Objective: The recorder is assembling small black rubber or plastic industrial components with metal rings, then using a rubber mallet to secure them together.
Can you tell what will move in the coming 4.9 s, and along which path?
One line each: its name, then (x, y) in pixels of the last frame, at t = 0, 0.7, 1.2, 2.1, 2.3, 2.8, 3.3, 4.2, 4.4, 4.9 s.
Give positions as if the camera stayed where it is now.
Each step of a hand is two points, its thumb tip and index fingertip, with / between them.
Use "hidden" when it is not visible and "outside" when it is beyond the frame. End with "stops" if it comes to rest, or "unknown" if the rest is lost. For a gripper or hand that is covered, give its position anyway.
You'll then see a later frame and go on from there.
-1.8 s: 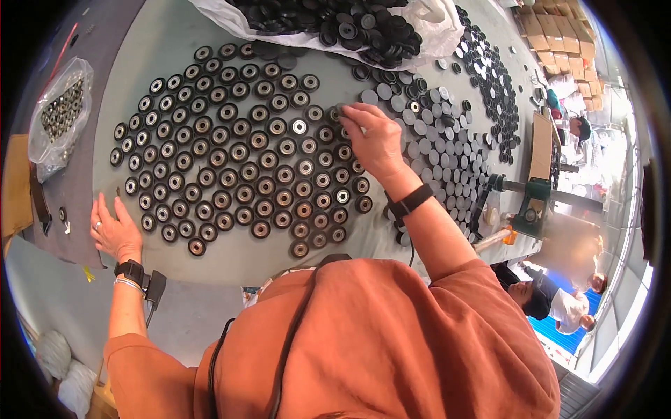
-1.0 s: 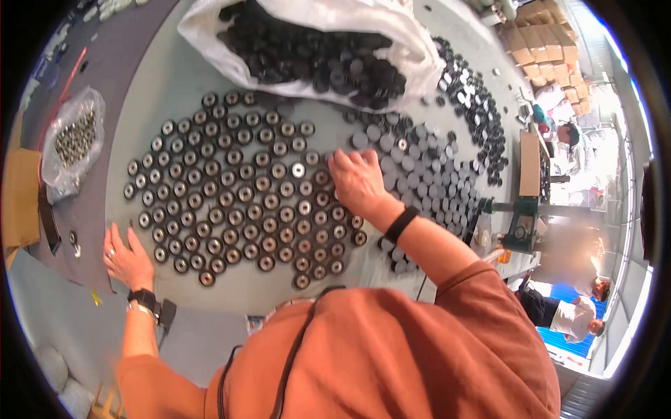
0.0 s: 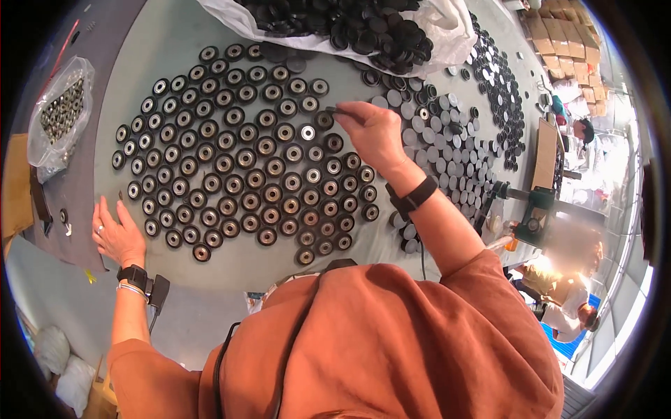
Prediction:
black plastic cap: (332, 109) (325, 114) (323, 115) (381, 103) stops
black plastic cap: hidden hidden hidden hidden hidden hidden hidden (336, 143) (332, 142) (376, 132)
right hand: (338, 120)/(340, 108) (332, 141)/(326, 124) (333, 146)/(323, 124) (405, 53)/(413, 50) (369, 21)/(383, 14) (393, 23)/(394, 22) (335, 4)/outside (346, 171)/(338, 148) (340, 175)/(333, 146) (376, 151)/(376, 136)

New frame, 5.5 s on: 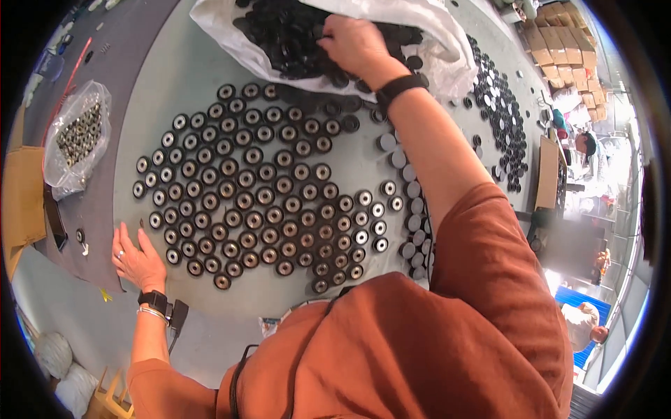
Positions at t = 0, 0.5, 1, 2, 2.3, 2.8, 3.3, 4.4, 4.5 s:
black plastic cap: (320, 32) (323, 141) (345, 146) (381, 154) stops
black plastic cap: hidden hidden hidden hidden (334, 115) (326, 128) (359, 150) stops
right hand: (321, 43)/(330, 34) (327, 151)/(327, 135) (325, 165)/(320, 140) (335, 43)/(343, 32) (341, 125)/(338, 115) (332, 153)/(326, 128) (352, 117)/(367, 124) (383, 215)/(382, 188) (383, 217)/(382, 188)

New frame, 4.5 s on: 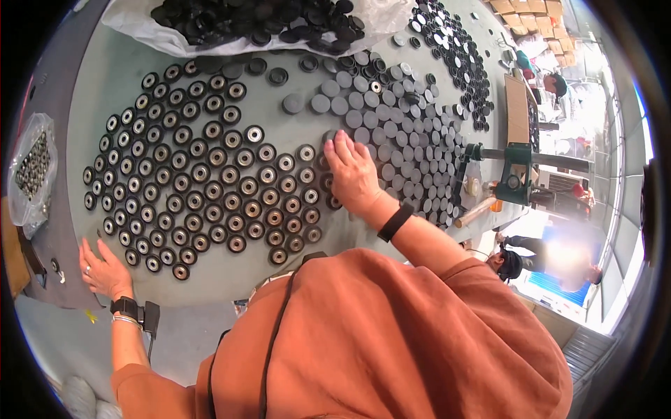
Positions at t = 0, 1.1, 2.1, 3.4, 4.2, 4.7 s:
right hand: (336, 173)/(330, 143) (342, 91)/(343, 84) (350, 188)/(343, 162) (237, 24)/(238, 14) (270, 16)/(274, 8) (340, 139)/(339, 132)

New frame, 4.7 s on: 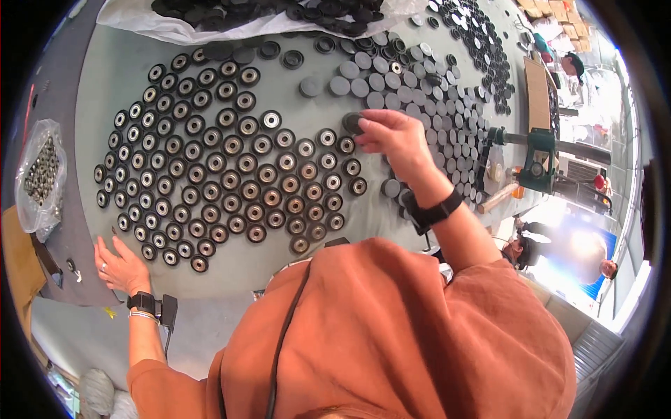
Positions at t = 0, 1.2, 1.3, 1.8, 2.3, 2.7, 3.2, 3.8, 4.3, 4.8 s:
black plastic cap: (353, 123) (347, 143) (346, 145) (346, 145) hidden hidden hidden hidden hidden hidden
black plastic cap: hidden hidden hidden (320, 13) (327, 138) stops
black plastic cap: hidden hidden hidden hidden hidden hidden hidden (343, 108) (396, 50) hidden
right hand: (361, 120)/(360, 113) (357, 165)/(348, 143) (341, 79)/(346, 79) (321, 3)/(329, 3) (343, 155)/(327, 135) (346, 169)/(329, 141) (325, 116)/(319, 102) (361, 102)/(339, 107) (404, 43)/(406, 49) (336, 5)/(345, 0)

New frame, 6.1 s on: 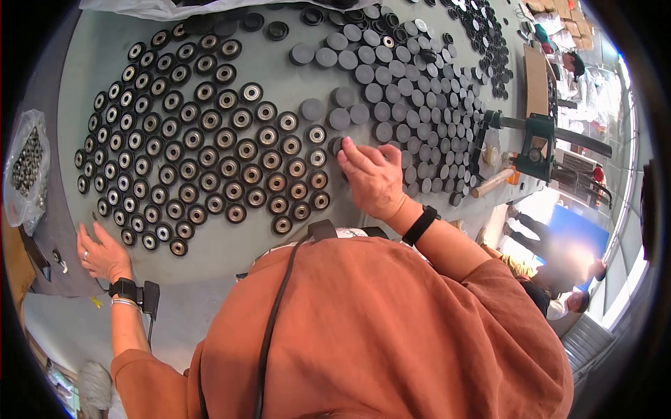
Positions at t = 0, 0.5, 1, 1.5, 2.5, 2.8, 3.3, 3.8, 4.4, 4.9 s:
black plastic cap: (338, 147) (339, 147) (355, 135) (339, 141) (340, 191) (345, 176) (384, 186) (391, 179) (412, 185) (420, 208)
black wheel with metal bearing: (339, 148) (339, 148) (354, 140) (336, 145) hidden hidden (383, 187) (388, 178) (412, 190) (424, 216)
left hand: (96, 224)/(81, 225) (96, 222)/(80, 223) (97, 219)/(81, 219) (183, 156)/(187, 133) (342, 187)/(334, 192) (338, 177)/(333, 185) (378, 205)/(378, 185) (389, 200)/(390, 180) (396, 199)/(409, 185) (399, 219)/(425, 194)
right hand: (353, 175)/(342, 156) (356, 167)/(353, 155) (349, 144)/(358, 126) (324, 154)/(340, 132) (351, 194)/(340, 187) (350, 186)/(338, 187) (396, 189)/(374, 183) (398, 173)/(377, 170) (413, 197)/(409, 182) (409, 220)/(421, 194)

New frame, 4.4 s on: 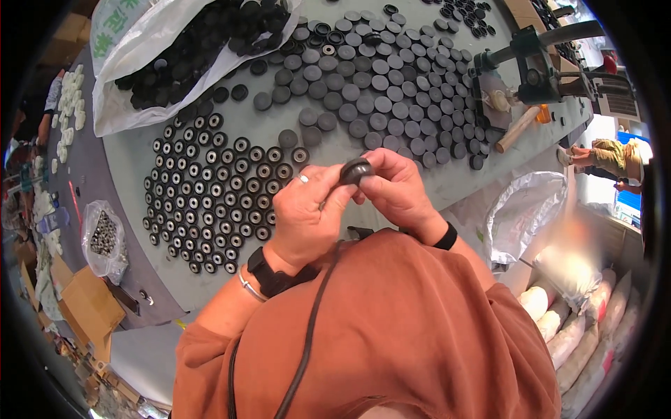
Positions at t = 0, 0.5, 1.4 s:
black plastic cap: (355, 171) (358, 189) (351, 180)
black wheel with metal bearing: (353, 175) (360, 196) (351, 185)
left hand: (346, 188)/(352, 171) (346, 205)/(349, 176) (344, 197)/(344, 180)
right hand: (364, 180)/(358, 168) (363, 202)/(357, 176) (357, 189)/(355, 182)

